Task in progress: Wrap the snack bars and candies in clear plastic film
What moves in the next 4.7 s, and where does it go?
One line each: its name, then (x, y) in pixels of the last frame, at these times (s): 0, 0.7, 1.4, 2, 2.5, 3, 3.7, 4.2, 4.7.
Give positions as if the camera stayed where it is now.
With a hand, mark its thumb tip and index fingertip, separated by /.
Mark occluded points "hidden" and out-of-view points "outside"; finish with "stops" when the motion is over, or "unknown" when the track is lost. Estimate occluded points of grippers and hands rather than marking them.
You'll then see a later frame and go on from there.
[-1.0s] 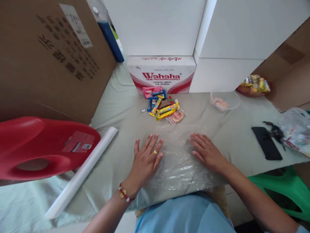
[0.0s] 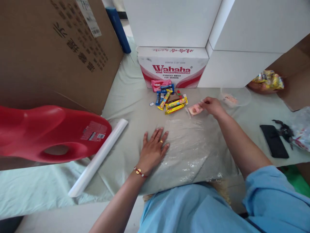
pink candy packet: (195, 109) (191, 141) (190, 138) (184, 146) (188, 147) stops
clear plastic film sheet: (194, 149) (194, 149) (194, 149) (194, 149) (190, 153) (190, 141) (189, 141) (193, 149) (197, 148)
left hand: (167, 144)/(168, 133) (167, 144)/(168, 132) (168, 143)/(168, 131) (166, 143)/(165, 130) (164, 173)/(166, 174) (160, 130)/(160, 126) (187, 153)/(191, 147) (158, 147)/(161, 143) (184, 153)/(184, 154)
right hand: (198, 103)/(201, 105) (207, 141)/(200, 144) (189, 144)/(187, 135) (185, 152)/(180, 144) (212, 175)/(207, 174) (212, 135)/(209, 134) (190, 132)/(187, 133) (192, 152)/(182, 152) (193, 158)/(184, 156)

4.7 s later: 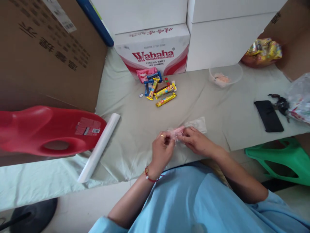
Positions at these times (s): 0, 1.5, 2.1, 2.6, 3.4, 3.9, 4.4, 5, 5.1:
pink candy packet: (178, 133) (172, 129) (171, 136) (191, 111) (222, 76) stops
clear plastic film sheet: (183, 131) (172, 129) (170, 136) (192, 111) (222, 76) stops
roll of plastic film: (100, 148) (100, 148) (100, 148) (100, 148) (105, 140) (119, 140) (160, 133) (163, 136) (163, 136)
left hand: (173, 137)/(174, 138) (160, 148)/(166, 148) (172, 138)/(171, 138) (165, 145)/(167, 148) (97, 157)/(90, 155) (119, 163)/(117, 163) (158, 163)/(153, 159) stops
right hand: (184, 142)/(176, 140) (176, 133)/(172, 125) (172, 136)/(171, 131) unknown

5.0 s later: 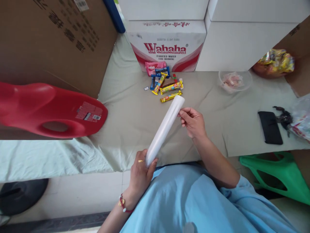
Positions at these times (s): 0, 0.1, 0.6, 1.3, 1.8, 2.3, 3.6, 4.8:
roll of plastic film: (164, 132) (164, 132) (164, 132) (167, 135) (170, 139) (166, 139) (164, 141) (168, 137)
left hand: (154, 158)/(150, 152) (154, 158)/(150, 152) (154, 158)/(150, 151) (154, 159)/(151, 152) (163, 166)/(159, 158) (157, 170)/(158, 162) (153, 172)/(156, 171) (161, 165)/(161, 163)
right hand: (179, 111)/(179, 112) (179, 111)/(180, 113) (179, 111)/(181, 115) (182, 116)/(184, 119) (185, 111)/(180, 119) (180, 116)/(173, 125) (181, 110)/(173, 120) (175, 116)/(176, 120)

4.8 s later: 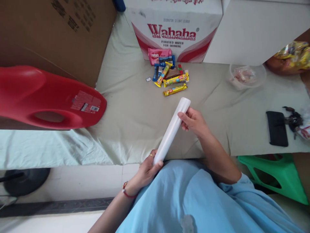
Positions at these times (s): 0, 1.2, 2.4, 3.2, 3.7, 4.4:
roll of plastic film: (170, 133) (173, 137) (177, 131) (178, 133) (176, 132) (173, 129)
left hand: (162, 161)/(161, 158) (168, 143)/(175, 142) (179, 142)/(175, 136) (178, 146)/(176, 140) (177, 144)/(175, 138) (172, 135)/(175, 132)
right hand: (180, 113)/(179, 116) (182, 118)/(172, 119) (189, 109)/(186, 110) (190, 113)/(192, 116) (186, 122)/(185, 127) (181, 123)/(180, 131)

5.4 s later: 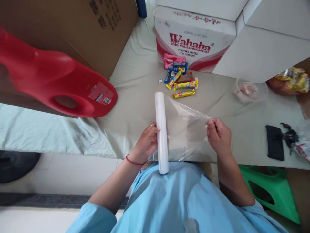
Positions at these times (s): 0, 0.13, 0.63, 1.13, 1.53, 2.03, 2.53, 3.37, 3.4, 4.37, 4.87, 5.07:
roll of plastic film: (162, 133) (159, 136) (155, 132) (148, 132) (141, 129) (144, 129) (147, 129) (150, 128) (150, 128) (142, 125) (136, 123) (136, 116)
left hand: (163, 128)/(161, 126) (160, 124)/(160, 127) (161, 121)/(156, 121) (158, 126)/(148, 121) (151, 120)/(142, 117) (157, 114)/(148, 111) (152, 118)/(148, 116) (156, 117)/(149, 116) (156, 117)/(149, 116) unknown
right hand: (208, 122)/(204, 126) (207, 122)/(203, 127) (213, 120)/(208, 123) (221, 121)/(215, 124) (222, 119)/(218, 122) (226, 117)/(223, 120) (221, 128)/(219, 130) unknown

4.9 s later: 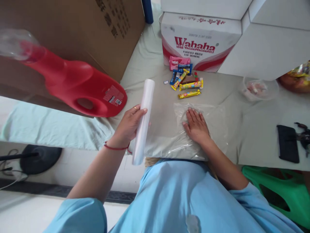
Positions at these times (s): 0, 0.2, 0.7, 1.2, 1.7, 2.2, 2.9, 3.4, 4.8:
roll of plastic film: (143, 122) (143, 115) (130, 121) stops
clear plastic film sheet: (199, 131) (198, 131) (196, 131) (190, 132) stops
yellow snack bar: (189, 95) (189, 95) (189, 95) (189, 95) (189, 95) (189, 95) (187, 89) (191, 124) (193, 128)
yellow snack bar: (191, 85) (191, 85) (191, 85) (191, 85) (191, 85) (189, 85) (189, 84) (191, 122) (195, 121)
left hand: (149, 110)/(148, 110) (145, 104)/(144, 105) (136, 110)/(131, 111) (184, 117)/(186, 109) (178, 116)/(178, 105) (180, 119)/(179, 106) stops
right hand: (184, 123)/(186, 111) (184, 123)/(186, 111) (184, 123)/(186, 112) (184, 123)/(185, 112) (214, 140)/(213, 128) (199, 94)/(196, 86) (194, 94)/(193, 89) (196, 127)/(192, 119) (180, 82)/(181, 81)

